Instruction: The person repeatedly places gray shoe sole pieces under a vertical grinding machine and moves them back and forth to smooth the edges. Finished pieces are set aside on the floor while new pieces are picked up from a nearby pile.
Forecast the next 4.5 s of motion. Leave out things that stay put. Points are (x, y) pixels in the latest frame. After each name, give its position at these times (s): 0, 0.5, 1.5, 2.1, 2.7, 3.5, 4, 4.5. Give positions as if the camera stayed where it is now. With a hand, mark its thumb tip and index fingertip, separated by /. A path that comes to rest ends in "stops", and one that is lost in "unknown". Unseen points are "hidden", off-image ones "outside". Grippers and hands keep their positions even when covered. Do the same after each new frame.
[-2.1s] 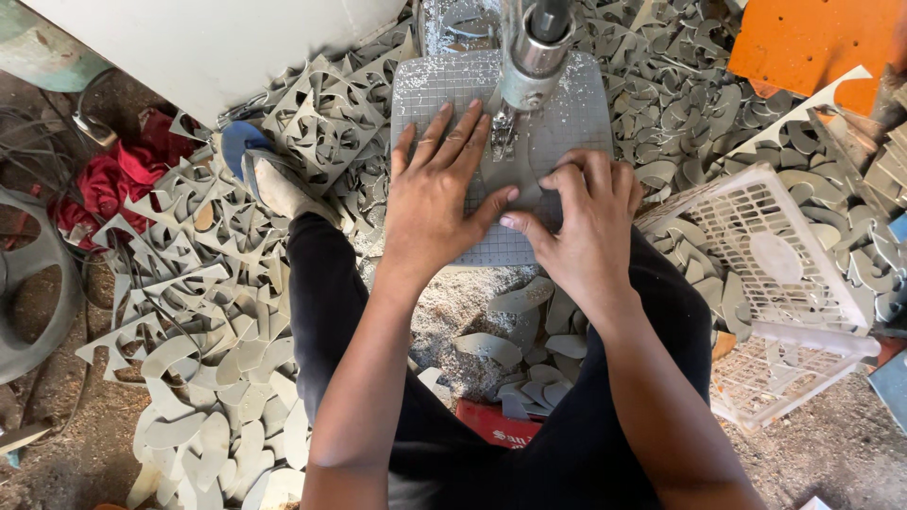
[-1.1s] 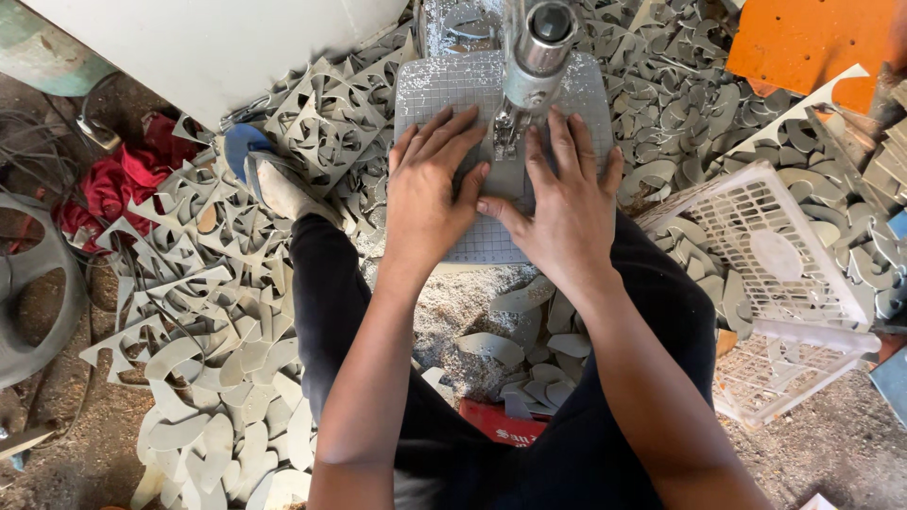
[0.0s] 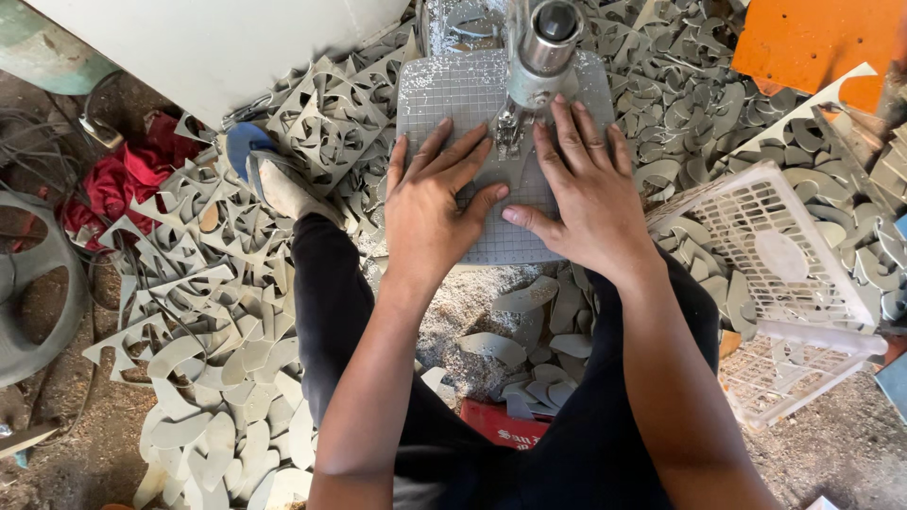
gray curved sole piece: (502, 160) (498, 154) (496, 145) (496, 135) (498, 115) (462, 115) (471, 214) hidden
left hand: (505, 193)/(490, 142) (501, 186)/(490, 138) (498, 175)/(488, 131) (496, 166)/(488, 123) (495, 157)/(489, 116) (464, 189)/(443, 166) (491, 271)/(486, 264) (491, 197)/(479, 199)
right hand: (506, 214)/(543, 125) (504, 211)/(542, 125) (504, 206)/(545, 124) (506, 202)/(548, 121) (509, 205)/(539, 129) (680, 127)/(753, 69) (523, 279)/(508, 258) (730, 315)/(753, 282)

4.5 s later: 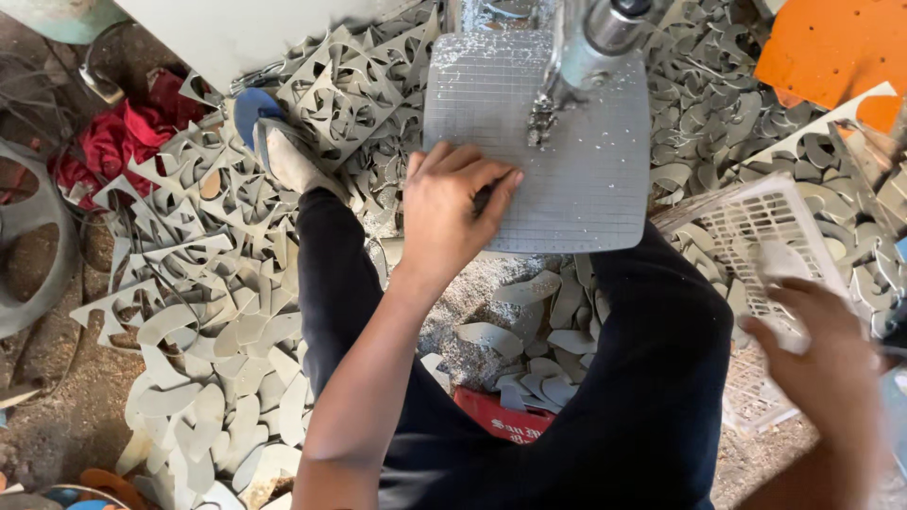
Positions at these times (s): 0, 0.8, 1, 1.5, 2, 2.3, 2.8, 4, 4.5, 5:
gray curved sole piece: (529, 289) hidden hidden hidden (491, 307) (583, 329) (574, 197) (569, 194) (557, 182) (556, 175)
left hand: (517, 177)/(504, 178) (512, 180)/(498, 180) (513, 180)/(499, 180) (511, 182)/(501, 182) (512, 177)/(503, 177) (517, 198)/(506, 188) (504, 228)/(502, 181) (508, 209)/(505, 187) (539, 214)/(502, 172) (538, 208)/(506, 161)
right hand: (739, 317)/(765, 286) (468, 291)/(488, 248) (476, 284)/(500, 247) (503, 239)/(533, 209) (489, 281)/(487, 241) (565, 293)/(551, 237) (627, 193)/(651, 167) (587, 220)/(600, 186) (578, 223)/(579, 195) (573, 218)/(577, 186)

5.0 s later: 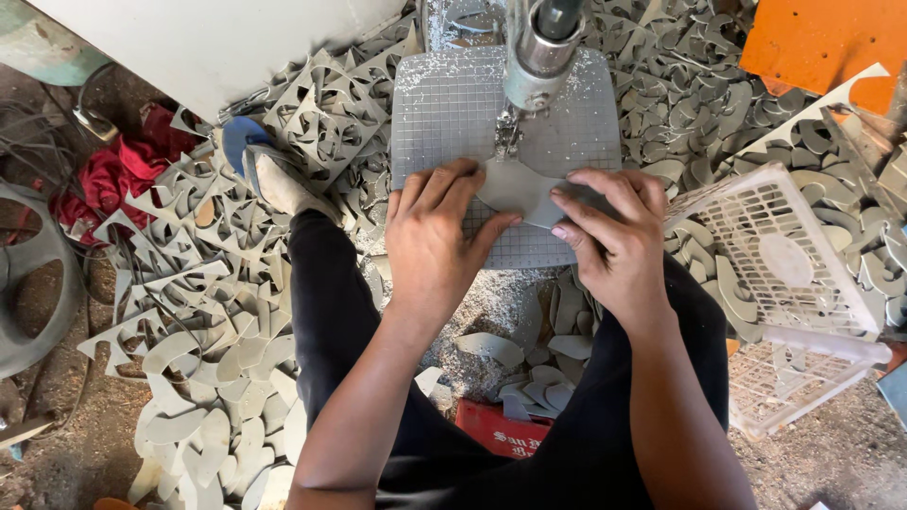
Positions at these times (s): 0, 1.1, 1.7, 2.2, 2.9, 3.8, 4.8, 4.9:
gray curved sole piece: (522, 191) (515, 186) (512, 182) (510, 175) (506, 172) (513, 170) (521, 177) (518, 177)
left hand: (515, 221)/(478, 176) (505, 213)/(475, 162) (521, 219)/(473, 154) (518, 198)/(470, 140) (509, 190)/(473, 127) (501, 188)/(477, 143) (489, 169)/(482, 127) (486, 165)/(482, 123)
right hand: (554, 228)/(554, 195) (539, 226)/(548, 201) (535, 224)/(544, 203) (526, 218)/(541, 199) (513, 212)/(536, 196) (510, 203)/(541, 187) (530, 220)/(563, 215) (524, 221)/(559, 218)

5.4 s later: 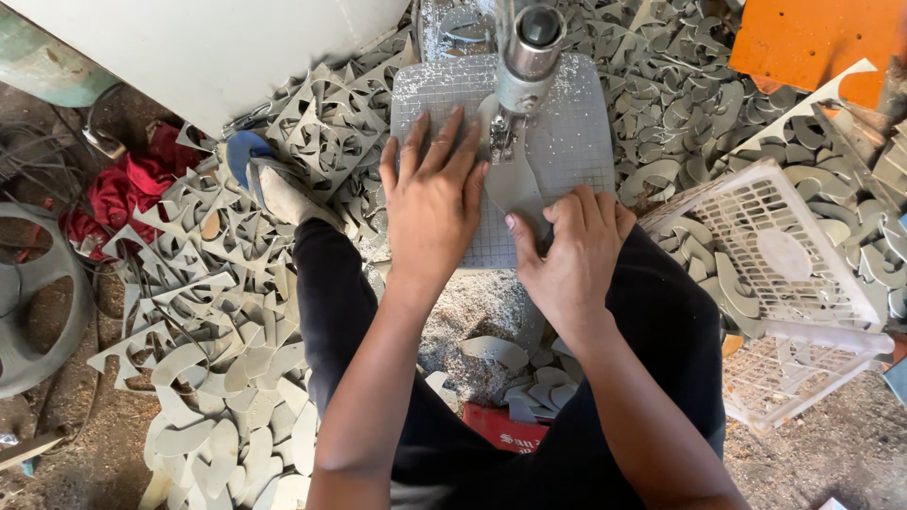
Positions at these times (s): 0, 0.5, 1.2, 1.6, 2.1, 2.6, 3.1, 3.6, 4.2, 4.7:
gray curved sole piece: (512, 178) (509, 178) (508, 177) (503, 180) (501, 178) (498, 176) (492, 173) (488, 165) (483, 157) (485, 149)
left hand: (483, 168)/(475, 123) (501, 196)/(477, 145) (495, 188)/(481, 135) (488, 183)/(471, 146) (514, 232)/(472, 159) (510, 223)/(471, 155) (499, 212)/(468, 151) (492, 207)/(463, 152) (478, 198)/(453, 159) (472, 181)/(448, 147)
right hand: (511, 218)/(547, 221) (508, 232)/(541, 218) (507, 248)/(558, 125) (496, 247)/(554, 123) (498, 251)/(553, 125) (503, 255)/(552, 131) (497, 247)/(553, 134) (496, 234)/(551, 131) (516, 230)/(555, 140) (519, 232)/(553, 152)

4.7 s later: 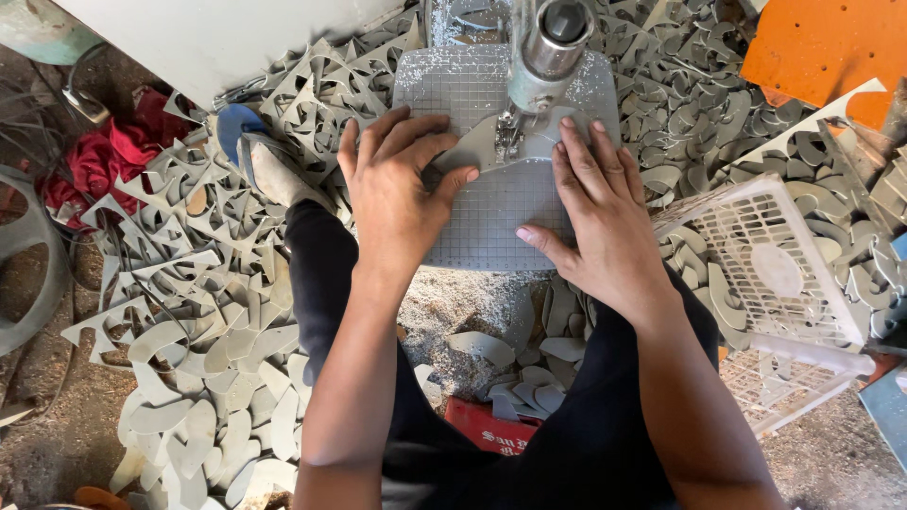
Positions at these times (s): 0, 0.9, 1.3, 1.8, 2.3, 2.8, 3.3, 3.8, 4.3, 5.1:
gray curved sole piece: (492, 144) (487, 128) (484, 104) (455, 51) (450, 122) (559, 252) hidden hidden hidden hidden
gray curved sole piece: (482, 347) (482, 347) (482, 347) (482, 347) (482, 347) (482, 347) (503, 350) (534, 354) (586, 361) (532, 214)
left hand: (475, 178)/(453, 140) (470, 148)/(444, 107) (471, 121)/(446, 81) (461, 129)/(433, 131) (472, 236)/(463, 220) (488, 278)/(495, 266) (526, 369)/(536, 354) (495, 329)/(498, 305) (540, 359)/(552, 347) (491, 241)/(478, 197)
right hand: (520, 232)/(561, 152) (519, 239)/(553, 166) (512, 222)/(558, 143) (654, 141)/(716, 117) (552, 254)/(569, 226) (582, 315)/(585, 281) (688, 225)/(733, 179) (584, 170)/(595, 149) (629, 193)/(638, 140) (574, 240)/(575, 214)

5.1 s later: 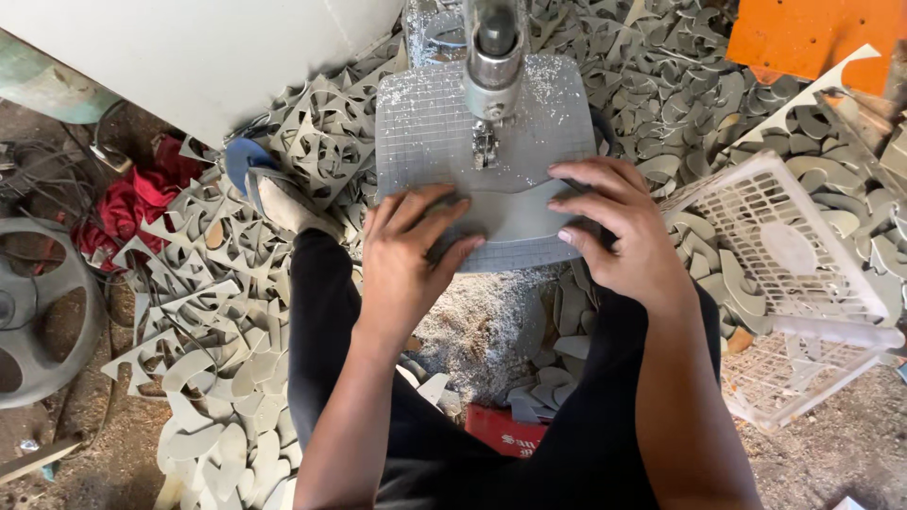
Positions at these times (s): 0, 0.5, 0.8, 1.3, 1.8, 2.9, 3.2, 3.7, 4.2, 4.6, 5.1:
gray curved sole piece: (513, 214) (510, 217) (526, 220) (584, 181) (526, 204) (505, 196) (506, 195) (505, 194) (504, 194) stops
left hand: (479, 244)/(462, 204) (484, 248)/(462, 216) (471, 224)/(458, 201) (499, 237)/(500, 223) (495, 250)/(491, 219) (488, 221)/(462, 184) (489, 222)/(461, 185) (489, 223)/(463, 187) (489, 220)/(463, 186) (492, 223)/(461, 177) (493, 220)/(458, 171)
right hand: (562, 236)/(559, 211) (558, 231)/(557, 211) (585, 191)/(589, 195) (627, 210)/(636, 190) (553, 233)/(560, 212) (537, 230)/(537, 198) (534, 229)/(536, 196) (535, 228)/(537, 200) (534, 228)/(536, 200) (531, 222)/(537, 200) (525, 222)/(533, 202)

